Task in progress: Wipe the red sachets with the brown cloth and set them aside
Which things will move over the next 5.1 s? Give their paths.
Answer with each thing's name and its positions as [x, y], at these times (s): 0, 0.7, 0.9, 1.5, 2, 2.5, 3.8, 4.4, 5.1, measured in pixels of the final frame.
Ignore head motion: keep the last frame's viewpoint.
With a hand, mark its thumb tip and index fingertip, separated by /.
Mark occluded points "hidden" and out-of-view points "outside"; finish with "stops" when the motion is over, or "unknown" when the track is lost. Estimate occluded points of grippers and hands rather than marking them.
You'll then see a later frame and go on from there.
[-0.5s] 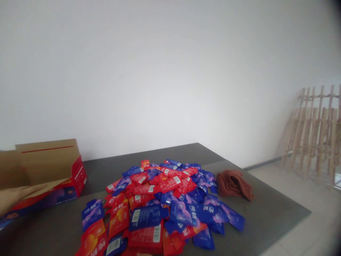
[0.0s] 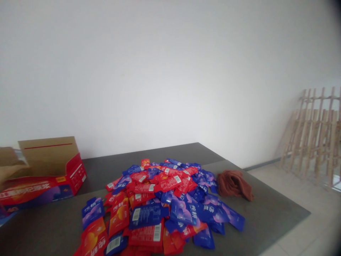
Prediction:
brown cloth: [234, 184] [234, 184] [234, 184] [234, 184] [230, 184] [222, 202] outside outside outside
red sachet: hidden [163, 218] [166, 230] [166, 218] [169, 238] outside outside outside outside

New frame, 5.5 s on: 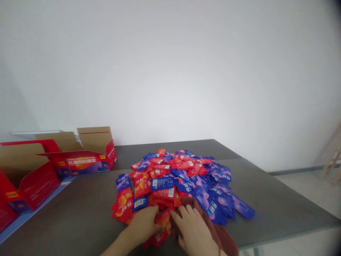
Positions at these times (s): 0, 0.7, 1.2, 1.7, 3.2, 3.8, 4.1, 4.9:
brown cloth: [209, 228] [189, 192] [190, 223] [193, 234] [205, 236] [202, 236] [194, 236] [206, 238]
red sachet: [163, 226] [176, 232] [155, 238] [160, 228] [160, 232] [156, 234] [156, 233] [161, 232]
left hand: [159, 228]/[159, 221] outside/[175, 233] [151, 245]/[159, 238] [146, 251]/[157, 238] [158, 240]/[166, 241] [146, 235]/[155, 233] [142, 237]/[152, 234] [146, 235]/[154, 234]
right hand: [180, 234]/[172, 214] [187, 196]/[182, 182] [163, 242]/[161, 226] [165, 241]/[161, 233] [176, 228]/[173, 223] [169, 229]/[168, 224] [160, 249]/[161, 236] [179, 238]/[174, 229]

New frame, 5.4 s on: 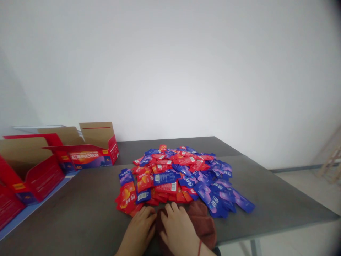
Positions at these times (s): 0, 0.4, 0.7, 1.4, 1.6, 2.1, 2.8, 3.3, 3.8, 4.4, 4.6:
brown cloth: [197, 223] [202, 218] [201, 215] [207, 212] [210, 214] [193, 218] [190, 220] [189, 221] [208, 221] [214, 221] [212, 221]
red sachet: [162, 223] [161, 223] [161, 223] [173, 225] [166, 221] [152, 225] [148, 226] [157, 221] [165, 217] [169, 225] [167, 227]
left hand: [154, 223]/[160, 221] [151, 230]/[164, 209] [150, 233]/[164, 208] [161, 230]/[166, 228] [158, 214]/[160, 216] [142, 230]/[153, 211] [138, 234]/[154, 209] [140, 223]/[145, 201] [156, 231]/[161, 206] [156, 241]/[162, 216] [155, 246]/[162, 217]
right hand: [161, 232]/[162, 216] [172, 212]/[168, 208] [170, 216]/[165, 215] [181, 204]/[174, 202] [182, 202]/[173, 195] [160, 223]/[157, 214] [157, 227]/[154, 218] [150, 240]/[149, 234] [178, 216]/[175, 209] [188, 218]/[182, 213] [182, 219]/[175, 211]

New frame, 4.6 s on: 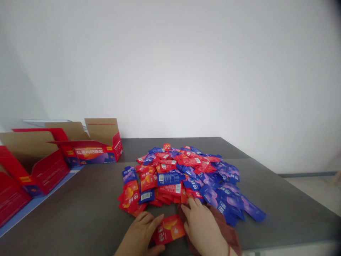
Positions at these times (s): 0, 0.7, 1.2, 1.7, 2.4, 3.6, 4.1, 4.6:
brown cloth: [218, 228] [206, 225] [202, 227] [205, 222] [219, 221] [208, 221] [216, 218] [206, 217]
red sachet: [169, 230] [162, 232] [163, 223] [162, 230] [172, 229] [166, 236] [171, 235] [174, 216]
left hand: [157, 249]/[164, 219] [154, 247]/[165, 213] [154, 248]/[166, 213] [153, 248]/[162, 207] [156, 222]/[164, 220] [146, 236]/[166, 208] [146, 238]/[166, 213] [165, 231]/[172, 220]
right hand: [186, 223]/[179, 214] [170, 229]/[166, 221] [163, 246]/[161, 241] [169, 225]/[167, 220] [190, 212]/[182, 205] [173, 228]/[170, 223] [183, 229]/[179, 226] [177, 231]/[173, 227]

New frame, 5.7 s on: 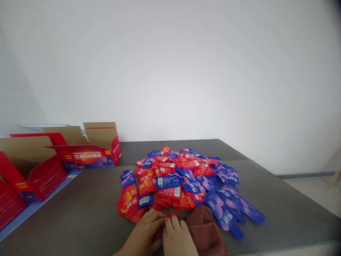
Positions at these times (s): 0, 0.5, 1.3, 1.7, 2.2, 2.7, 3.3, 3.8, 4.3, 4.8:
brown cloth: [202, 230] [207, 234] [216, 239] [195, 233] [195, 231] [215, 232] [210, 225] [205, 225] stops
red sachet: [163, 226] [160, 231] [166, 232] [166, 232] [166, 232] [166, 233] [167, 233] [110, 197] [109, 185] [101, 192]
left hand: [163, 238]/[174, 225] [156, 240]/[168, 212] [157, 240]/[163, 209] [150, 236]/[160, 207] [153, 236]/[162, 210] [148, 237]/[164, 212] [157, 247]/[168, 216] [105, 208]/[110, 201] [109, 192]/[110, 190] [119, 213]/[126, 197]
right hand: [167, 232]/[163, 226] [172, 230]/[169, 216] [183, 236]/[178, 229] [160, 231]/[155, 223] [161, 234]/[157, 224] [182, 227]/[177, 221] [182, 229]/[173, 218] [177, 230]/[170, 219] [169, 223]/[165, 221] [170, 224]/[166, 222]

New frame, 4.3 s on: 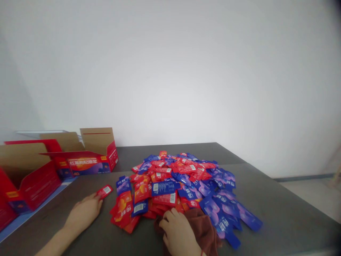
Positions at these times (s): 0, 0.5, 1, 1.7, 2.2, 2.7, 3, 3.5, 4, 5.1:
brown cloth: [199, 229] [199, 231] [201, 233] [204, 235] [207, 238] [201, 238] [196, 238] [192, 239] [211, 245] [199, 245]
red sachet: [102, 193] [93, 201] stops
red sachet: [124, 206] [124, 213] [155, 224] [154, 225] [155, 228] [153, 238] [150, 234] [154, 233] [157, 233] [157, 235]
red sachet: hidden [129, 222] [119, 234] [126, 220] [119, 222] [120, 217] stops
left hand: [103, 200]/[104, 198] [112, 223]/[121, 205] [150, 236]/[164, 227] [138, 254]/[150, 230] [126, 234]/[139, 222] outside/[155, 248] [134, 255]/[145, 239] [136, 253]/[147, 227] [140, 247]/[149, 226] [136, 254]/[155, 223]
right hand: [163, 232]/[160, 230] [165, 234]/[160, 231] [172, 222]/[162, 215] [173, 230]/[165, 224] [172, 238]/[165, 231] [164, 235]/[157, 226] [154, 249]/[151, 243] [155, 239]/[152, 228] [179, 237]/[175, 227] [154, 255]/[153, 252]

